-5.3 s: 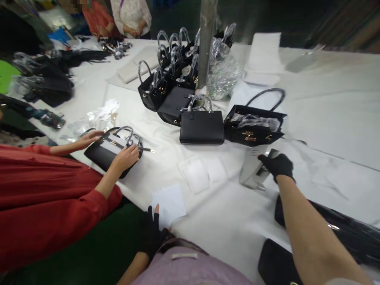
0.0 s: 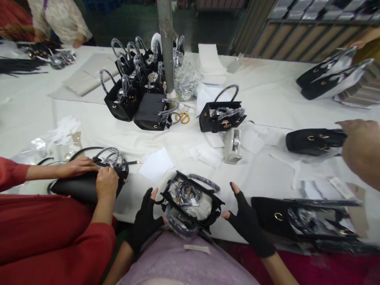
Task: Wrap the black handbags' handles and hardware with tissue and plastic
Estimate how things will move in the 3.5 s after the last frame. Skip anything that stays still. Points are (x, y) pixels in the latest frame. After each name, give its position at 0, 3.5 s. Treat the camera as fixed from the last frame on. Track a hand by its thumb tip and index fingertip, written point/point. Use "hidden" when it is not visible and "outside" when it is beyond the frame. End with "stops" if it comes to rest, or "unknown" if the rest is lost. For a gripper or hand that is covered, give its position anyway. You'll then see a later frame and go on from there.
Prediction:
small black handbag: (190, 203) (219, 186)
left hand: (138, 180)/(138, 183) (151, 148)/(154, 140)
right hand: (221, 208)/(233, 184) (238, 180)/(238, 176)

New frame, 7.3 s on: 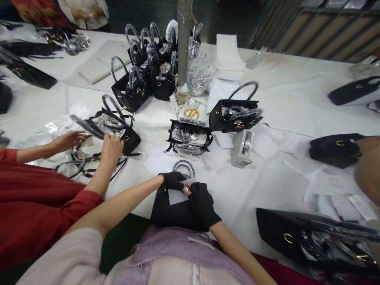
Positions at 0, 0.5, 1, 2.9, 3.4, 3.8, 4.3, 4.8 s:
small black handbag: (177, 207) (184, 208) (185, 208) (190, 216) (197, 226) (198, 227) (198, 228) (192, 220)
white tissue sheet: (179, 192) (185, 191) (187, 193) (192, 203) (199, 210) (198, 211) (198, 212) (189, 205)
left hand: (128, 140)/(129, 146) (166, 187)/(175, 179) unknown
right hand: (189, 191)/(188, 187) (191, 183)/(191, 186) (201, 188)/(201, 194) (198, 200)/(199, 198) (202, 205)/(204, 202) unknown

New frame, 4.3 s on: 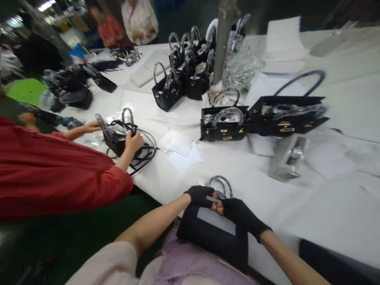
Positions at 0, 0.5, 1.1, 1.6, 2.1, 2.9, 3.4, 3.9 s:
small black handbag: (214, 234) (208, 223) (206, 222) (208, 221) (210, 220) (210, 218) (207, 215) (207, 220)
white tissue sheet: (216, 216) (207, 206) (209, 206) (210, 203) (214, 202) (214, 208) (204, 203) (204, 209)
right hand: (216, 208)/(216, 210) (217, 202)/(214, 196) (213, 194)/(212, 197) (217, 198)/(215, 199) (218, 195)/(217, 193) (215, 209)/(214, 192) (209, 199)/(210, 193) (211, 205)/(211, 206)

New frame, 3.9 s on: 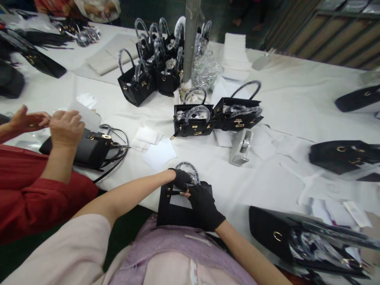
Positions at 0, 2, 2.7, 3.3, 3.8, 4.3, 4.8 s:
left hand: (186, 188)/(191, 184) (179, 196)/(188, 189) unknown
right hand: (187, 193)/(187, 194) (188, 188)/(186, 179) (203, 191)/(201, 180) (196, 189)/(194, 188) (196, 190)/(192, 187) (195, 196)/(191, 192) (195, 196)/(190, 192)

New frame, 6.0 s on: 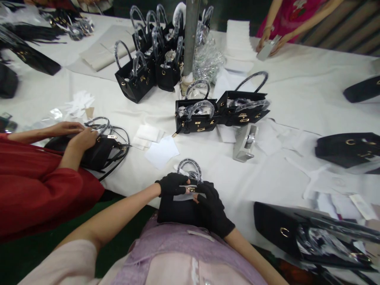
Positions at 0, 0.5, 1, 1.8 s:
white tissue sheet: (186, 194) (190, 188) (188, 186) (194, 187)
right hand: (198, 197)/(196, 195) (197, 186)/(197, 188) unknown

